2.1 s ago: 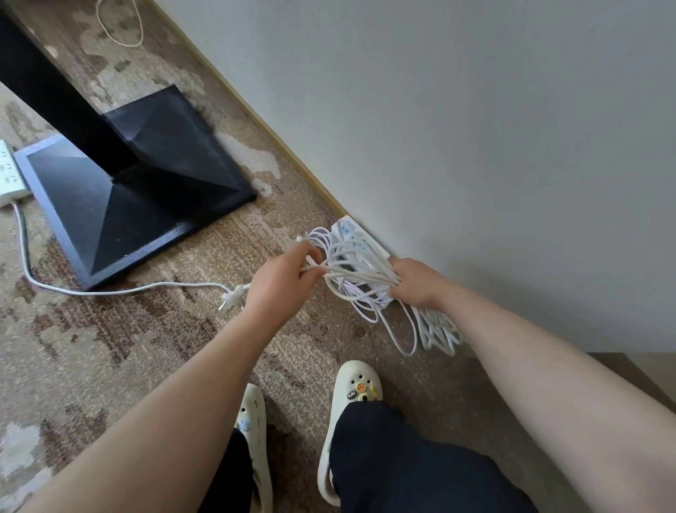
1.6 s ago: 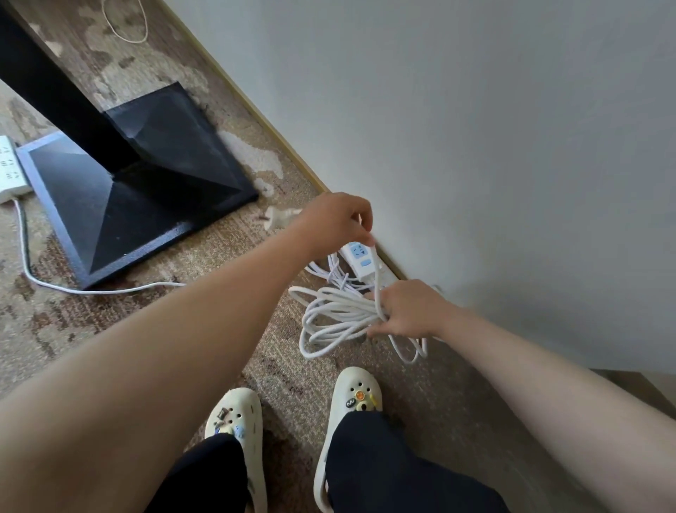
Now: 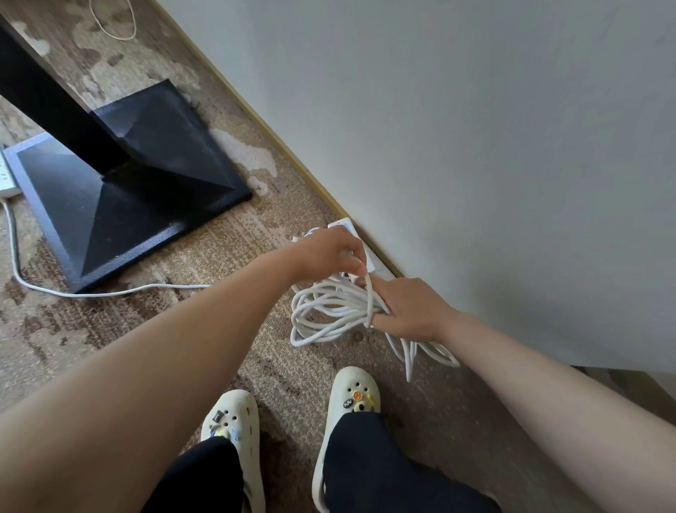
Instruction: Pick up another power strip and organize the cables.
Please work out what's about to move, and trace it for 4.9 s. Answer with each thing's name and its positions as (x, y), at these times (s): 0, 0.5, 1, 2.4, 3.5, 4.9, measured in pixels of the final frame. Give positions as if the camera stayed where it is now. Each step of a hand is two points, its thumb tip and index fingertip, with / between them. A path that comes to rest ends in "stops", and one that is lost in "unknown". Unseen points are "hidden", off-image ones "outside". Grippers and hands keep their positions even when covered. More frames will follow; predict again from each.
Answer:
coiled white cable bundle: (359, 311) (359, 306) (369, 308) (361, 296) (367, 297) (368, 302)
left hand: (368, 270)/(364, 269) (355, 265)/(355, 280) (355, 332)/(362, 272) (333, 299)/(336, 291) (329, 310)/(334, 298) (331, 292)/(336, 290)
right hand: (368, 312)/(355, 284) (363, 284)/(364, 292) (370, 281)/(358, 277) (378, 264)/(364, 263) (383, 252)/(374, 265) (373, 253)/(387, 283)

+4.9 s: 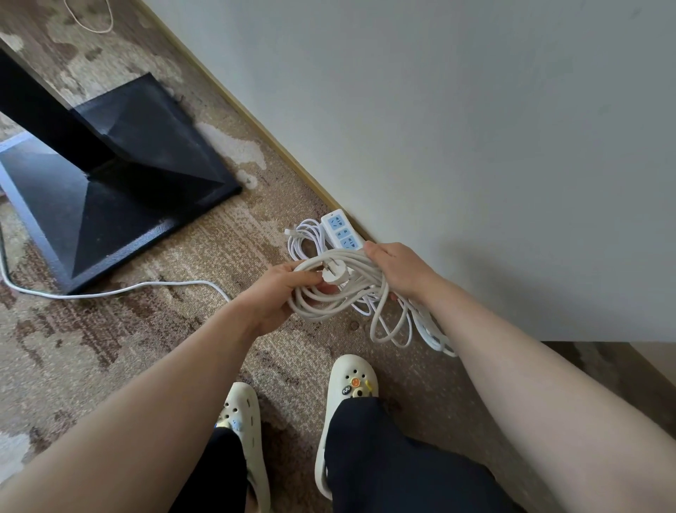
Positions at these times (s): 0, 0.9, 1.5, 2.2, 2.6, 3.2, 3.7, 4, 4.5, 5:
coiled white cable bundle: (361, 289) (377, 291) (379, 292) (377, 291) (375, 287) (373, 283) (357, 277) (349, 270) (329, 269) (324, 280)
power strip with blue sockets: (342, 233) (342, 233) (342, 233) (342, 233) (342, 233) (342, 233) (342, 233) (342, 233) (342, 233) (326, 237)
left hand: (324, 280)/(329, 279) (324, 277)/(334, 235) (327, 287)/(343, 273) (341, 281)/(338, 275) (335, 259)/(338, 263) (329, 267)/(320, 256) (309, 252)/(301, 246) (310, 249)/(301, 239) (306, 250)/(272, 246) (307, 260)/(273, 249)
right hand: (364, 241)/(379, 269) (384, 250)/(385, 276) (384, 256)/(392, 274) (384, 256)/(393, 270) (371, 245)/(375, 273) (355, 286)/(355, 263) (366, 293)/(369, 289) (359, 277)/(365, 274) (326, 286)/(335, 263) (342, 278)/(352, 252)

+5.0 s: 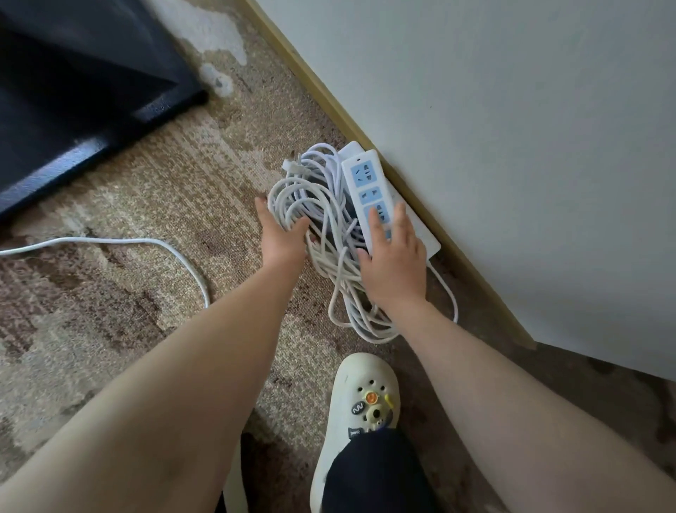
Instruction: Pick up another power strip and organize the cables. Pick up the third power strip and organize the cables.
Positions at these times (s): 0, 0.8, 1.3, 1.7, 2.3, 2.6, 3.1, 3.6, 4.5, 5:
coiled white cable bundle: (333, 249) (334, 229) (328, 232) (324, 242) stops
power strip with blue sockets: (372, 199) (375, 178) (374, 182) stops
wide white six-socket power strip: outside outside outside outside outside outside outside outside (23, 260) (35, 257)
white power cord with plug: (137, 241) (137, 241) (137, 241) (137, 241) (137, 241) (137, 241) (223, 343) (69, 369) (136, 372) (146, 394)
left hand: (307, 217)/(256, 196) (330, 234)/(305, 232) (338, 241)/(283, 229) (291, 278)/(290, 264) outside outside (70, 352)/(27, 325) outside outside outside
right hand: (360, 246)/(377, 207) (389, 224)/(394, 180) (387, 232)/(397, 186) (339, 237)/(331, 209) outside outside (83, 269)/(80, 264) (47, 388)/(84, 384) (131, 363)/(154, 362) (134, 384)/(151, 378)

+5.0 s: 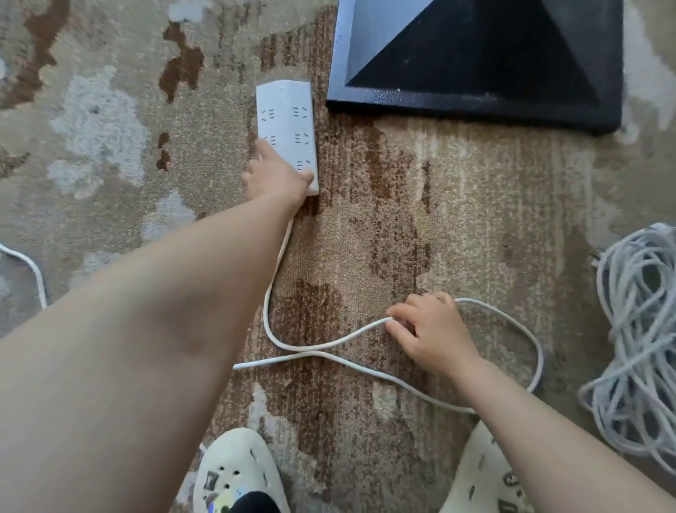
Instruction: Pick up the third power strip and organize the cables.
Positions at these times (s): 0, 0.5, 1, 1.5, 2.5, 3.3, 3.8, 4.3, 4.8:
wide white six-socket power strip: (287, 135) (297, 157) (407, 287) (517, 274) outside outside outside outside outside
white power cord with plug: (370, 326) (384, 348) (401, 446) (475, 417) outside (616, 345) (631, 331) (644, 311) (633, 248)
left hand: (306, 170)/(255, 144) (324, 216)/(263, 170) (428, 358)/(361, 291) (517, 352)/(520, 313) outside (633, 345)/(615, 355) (654, 333)/(631, 348) (675, 301)/(655, 326) (578, 220)/(563, 247)
right hand: (388, 316)/(384, 317) (394, 311)/(390, 303) (418, 308)/(424, 294) (507, 288)/(510, 291) outside outside outside outside/(671, 331) outside

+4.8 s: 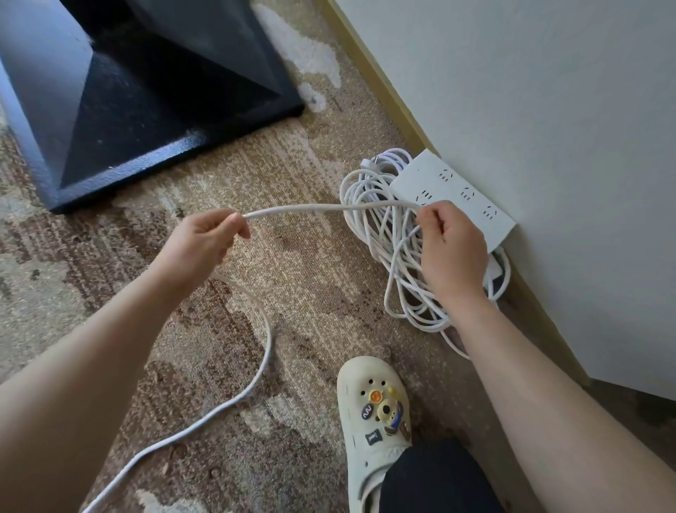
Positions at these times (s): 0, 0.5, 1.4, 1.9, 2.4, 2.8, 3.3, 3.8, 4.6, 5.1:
white power cord with plug: (306, 207) (360, 170) (473, 206) (499, 212) (465, 187) (474, 181) (507, 174) (516, 175) (508, 146) (480, 179)
left hand: (241, 217)/(249, 240) (332, 199)/(345, 225) (465, 252)/(458, 258) (359, 316)/(353, 336) (369, 301)/(357, 317) (350, 283)/(351, 302) (480, 196)/(467, 221) (339, 231)/(336, 253) (469, 163)/(471, 179) (542, 118)/(516, 148)
right hand: (426, 207)/(420, 225) (445, 141)/(455, 191) (499, 154)/(448, 177) (514, 144)/(471, 176) (480, 180)/(505, 206) (484, 180)/(498, 208) (487, 184)/(493, 214) (500, 198)/(531, 205) (501, 188)/(512, 194) (478, 204)/(482, 217)

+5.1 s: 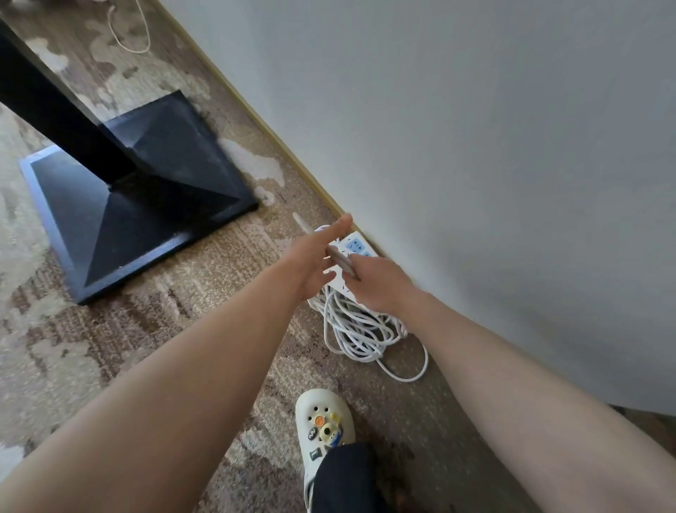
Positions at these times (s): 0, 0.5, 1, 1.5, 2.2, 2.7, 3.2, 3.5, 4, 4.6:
wide white six-socket power strip: (343, 277) (342, 275) (356, 260) (357, 258) (355, 257) (351, 259) (351, 261) (351, 261) (351, 261) hidden
white power cord with plug: (338, 256) (304, 289) (320, 294) (326, 297) (319, 281) (312, 284) (315, 285) (312, 283) (306, 298) (306, 298)
left hand: (353, 224)/(351, 238) (295, 260)/(298, 274) (314, 266)/(316, 274) (332, 264)/(296, 258) (311, 267)/(298, 266) (313, 287)/(307, 291) (303, 298)/(305, 300) (310, 282)/(299, 292) (266, 307)/(264, 320) outside
right hand: (347, 269)/(352, 277) (354, 281)/(360, 256) (364, 294)/(378, 249) (359, 286)/(377, 248) (359, 283)/(374, 253) (355, 289)/(368, 257) (355, 286)/(369, 255) (352, 286)/(369, 253) (315, 294)/(312, 277) outside

